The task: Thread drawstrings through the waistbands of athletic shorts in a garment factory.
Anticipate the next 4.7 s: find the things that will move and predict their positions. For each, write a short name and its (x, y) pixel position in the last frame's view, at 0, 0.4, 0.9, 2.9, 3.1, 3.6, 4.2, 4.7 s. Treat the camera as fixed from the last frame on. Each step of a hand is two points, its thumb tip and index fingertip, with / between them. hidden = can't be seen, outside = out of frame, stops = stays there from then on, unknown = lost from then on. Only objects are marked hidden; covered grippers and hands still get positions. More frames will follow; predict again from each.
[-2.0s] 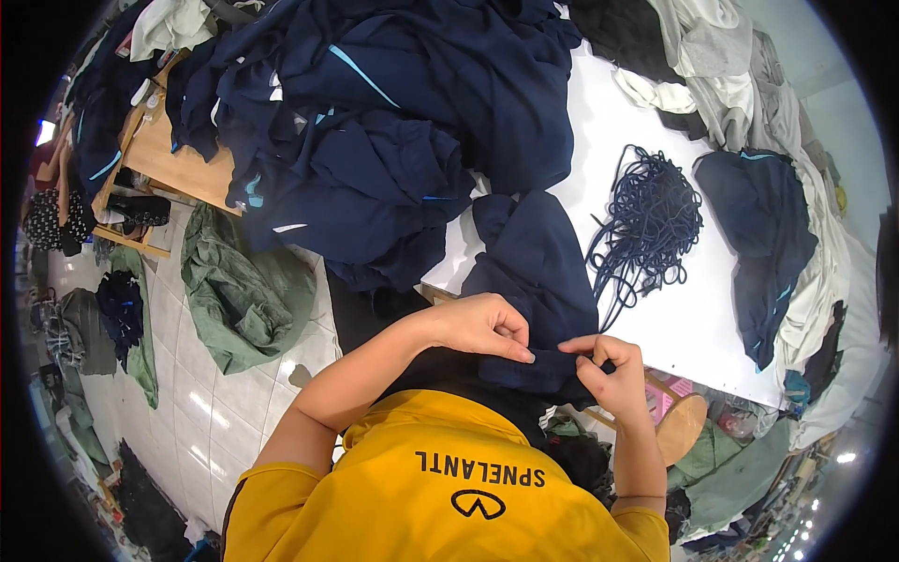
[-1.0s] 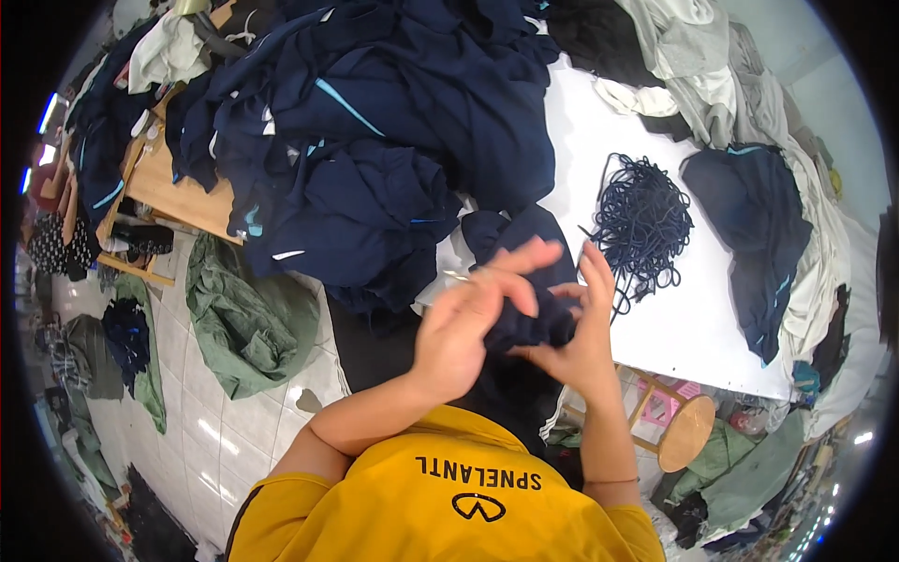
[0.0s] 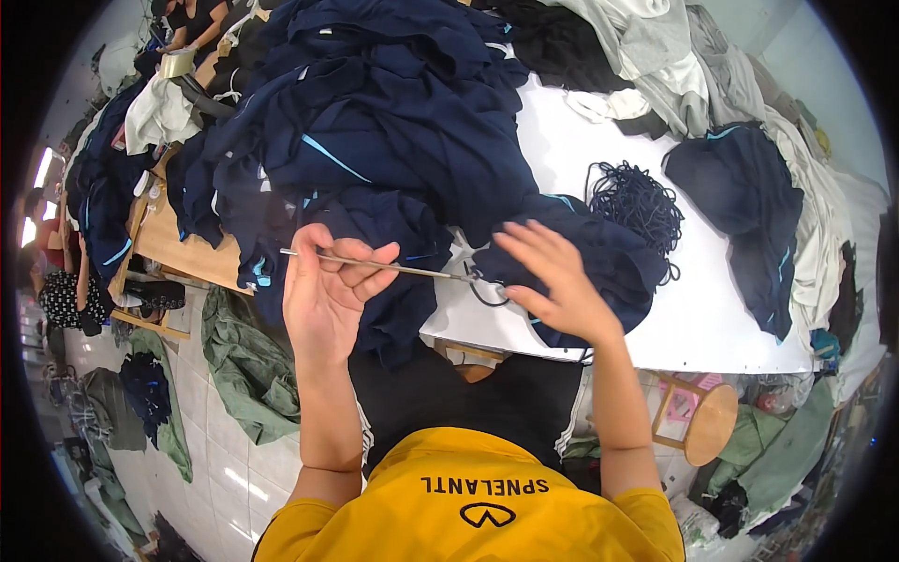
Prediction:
navy athletic shorts: (597, 267) (592, 273) (582, 271) (582, 271) (582, 271) (582, 271) (587, 273) (556, 255)
long metal threading needle: (377, 264) (225, 318) (375, 281) (412, 301) (411, 300) (412, 308) hidden hidden
navy drawstring: (486, 292) (373, 290) (480, 309) (508, 320) (499, 318) (498, 313) (486, 306) (463, 298)
left hand: (292, 245)/(320, 243) (137, 328)/(146, 329) (303, 261)/(318, 235) (345, 273)/(361, 259) (345, 273)/(363, 260) (336, 278)/(352, 260) (565, 295)/(555, 259) (387, 214)/(393, 204)
right hand: (512, 293)/(505, 240) (548, 257)/(554, 252) (471, 337)/(463, 300) (501, 325)/(501, 318) (503, 323)/(496, 312) (498, 329)/(491, 303) (628, 286)/(643, 263) (714, 237)/(736, 218)

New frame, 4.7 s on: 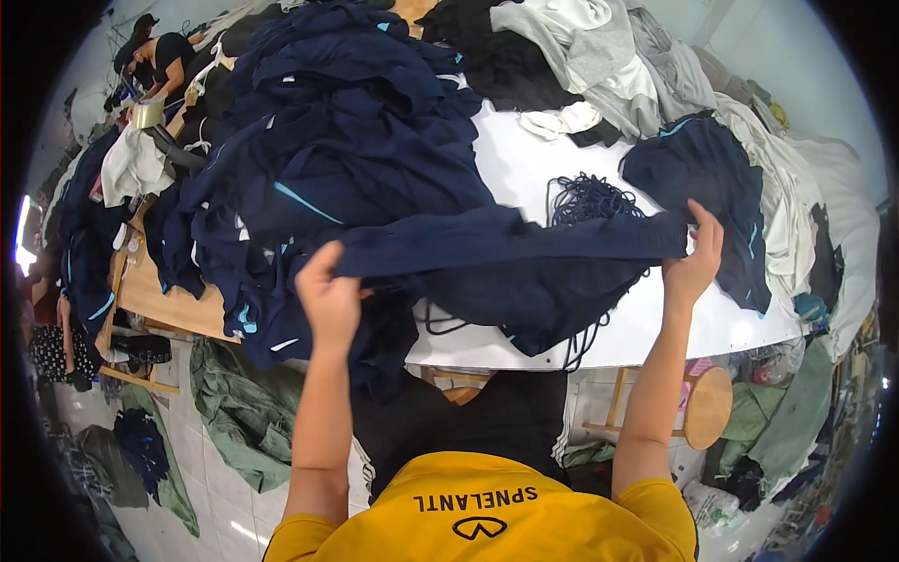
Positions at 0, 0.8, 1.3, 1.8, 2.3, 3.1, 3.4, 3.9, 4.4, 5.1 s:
navy athletic shorts: (520, 270) (498, 284) (703, 197) stops
long metal threading needle: hidden hidden (405, 382) (392, 389) (433, 392) (447, 396) (247, 360) (250, 338) (440, 397) (446, 356)
navy drawstring: hidden hidden hidden (592, 249) (493, 293) (463, 347) (393, 277) (504, 295) (473, 350) (509, 351)
left hand: (357, 253)/(361, 243) (372, 361)/(356, 366) (378, 340)/(371, 350) (365, 341)/(361, 351) (431, 344)/(432, 338) (419, 330)/(447, 331) (152, 321)/(149, 282) (233, 321)/(239, 289) (460, 325)/(477, 320) (464, 365)/(471, 373)
right hand: (672, 227)/(690, 204) (565, 258)/(563, 217) (651, 229)/(648, 219) (586, 244)/(595, 243) (478, 329)/(478, 320) (479, 366)/(483, 361) (584, 266)/(583, 263) (758, 249)/(743, 234) (494, 388)/(478, 388) (582, 297)/(569, 282)

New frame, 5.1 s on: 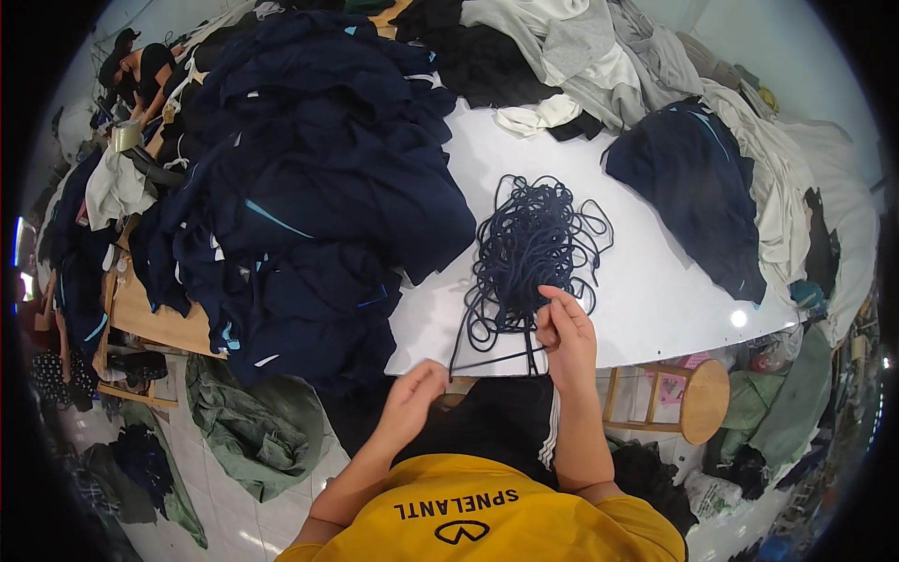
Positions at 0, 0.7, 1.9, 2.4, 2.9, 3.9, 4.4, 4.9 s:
long metal threading needle: (418, 369) (423, 328) (421, 335) (425, 342) (428, 354) (473, 338) (492, 314) (475, 315)
navy drawstring: (485, 361) (456, 359) (456, 366) (456, 368) (454, 373) (448, 371) (451, 364) (452, 361)
navy athletic shorts: hidden hidden hidden hidden hidden (307, 302) (311, 288) (331, 313)
left hand: (439, 377)/(447, 384) (340, 328)/(361, 320) (334, 336)/(353, 327) (342, 340)/(362, 332) (348, 343)/(370, 337) (384, 331)/(359, 288) (264, 240)/(266, 225) (360, 351)/(310, 292)
right hand: (558, 302)/(545, 287) (500, 341)/(500, 303) (502, 342)/(488, 320) (502, 336)/(488, 329) (498, 341)/(482, 351) (475, 361)/(460, 354) (490, 362)/(493, 361) (459, 366)/(473, 362)

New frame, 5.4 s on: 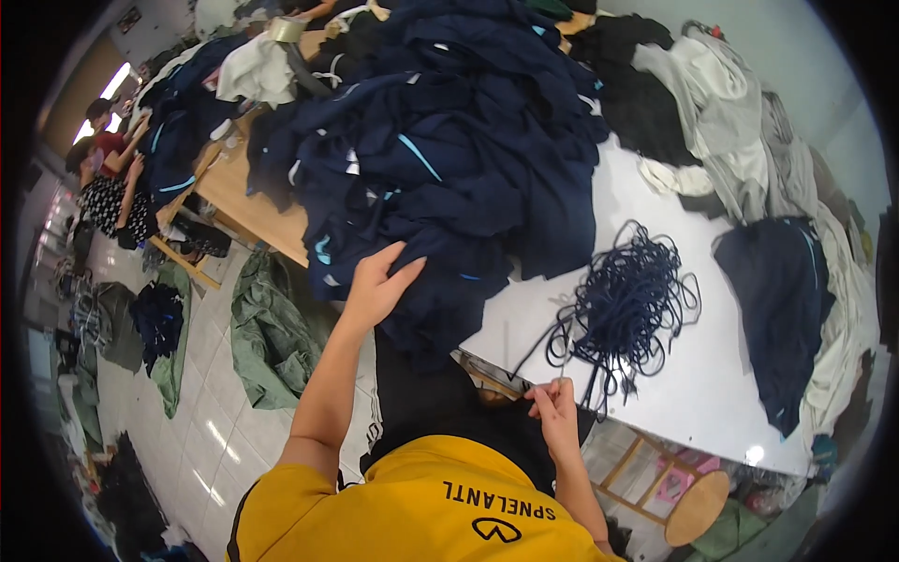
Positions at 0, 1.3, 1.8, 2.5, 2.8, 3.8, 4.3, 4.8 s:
long metal threading needle: (565, 358) (562, 342) (598, 336) (551, 287) (539, 292) (629, 292) (645, 305) (670, 322)
navy drawstring: (520, 365) (520, 360) hidden hidden hidden hidden hidden (589, 381)
navy athletic shorts: (428, 274) (415, 229) (477, 276) (478, 272) (477, 266) (488, 311) (517, 337) (511, 342)
left hand: (417, 261)/(415, 260) (379, 245)/(358, 245) (403, 234)/(458, 231) (504, 346)/(476, 277) (512, 308)/(515, 258) (390, 244)/(414, 250) (542, 341)/(545, 332) (520, 295)/(529, 305)
right hand: (536, 389)/(547, 392) (532, 376)/(544, 377) (582, 359)/(572, 352) (489, 334)/(513, 316) (485, 334)/(508, 322) (597, 341)/(609, 339) (609, 364)/(621, 353) (637, 334)/(634, 335)

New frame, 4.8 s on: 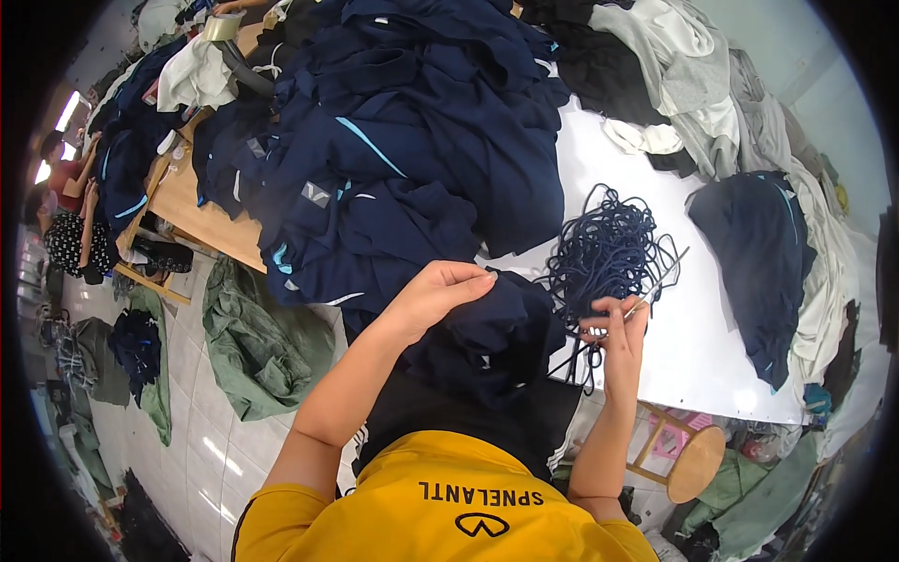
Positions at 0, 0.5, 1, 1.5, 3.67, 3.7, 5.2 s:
long metal threading needle: (652, 291) (539, 340) (545, 362) (537, 386) hidden hidden hidden
navy athletic shorts: (485, 330) (484, 337) (496, 332) (495, 314) (503, 327) (502, 326) (522, 333)
left hand: (489, 280)/(500, 289) (503, 288)/(490, 317) (514, 327)/(507, 332) (527, 379)/(523, 375) (517, 405)/(494, 390) (521, 402)/(499, 387) (467, 334)/(468, 325)
right hand: (618, 305)/(615, 307) (585, 370)/(574, 349) (583, 384)/(571, 367) (532, 404)/(531, 350) (552, 402)/(553, 383) (545, 402)/(548, 379) (565, 356)/(560, 374)

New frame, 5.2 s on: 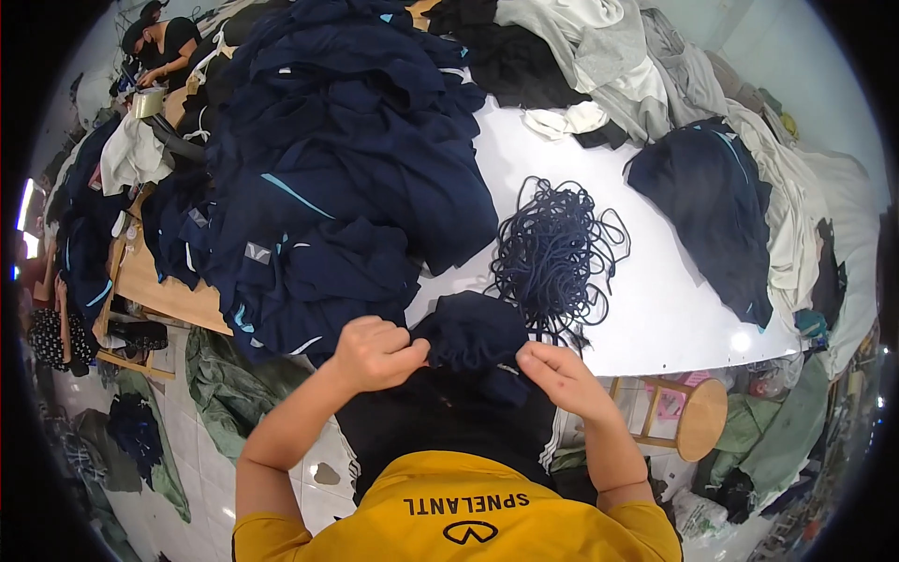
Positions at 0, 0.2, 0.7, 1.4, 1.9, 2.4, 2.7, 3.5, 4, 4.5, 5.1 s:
navy athletic shorts: (473, 344) (474, 352) (494, 373) (502, 380) (472, 345) (467, 331) (436, 329) (431, 333) (419, 326) (503, 323) (497, 355)
left hand: (422, 356)/(419, 348) (367, 307)/(349, 304) (488, 335)/(480, 319) (464, 418)/(453, 412) (406, 337)/(400, 321) (436, 385)/(427, 367) (365, 312)/(355, 301) (375, 305)/(368, 297) (331, 285)/(322, 282) (517, 371)/(507, 357) (495, 421)/(489, 418)
right hand: (519, 357)/(521, 375) (601, 361)/(602, 367) (534, 336)/(526, 314) (550, 365)/(552, 356) (528, 345)/(530, 287) (448, 372)/(459, 312) (496, 358)/(490, 333) (492, 375)/(472, 362) (499, 371)/(516, 391) (564, 383)/(597, 317) (619, 345)/(625, 355)

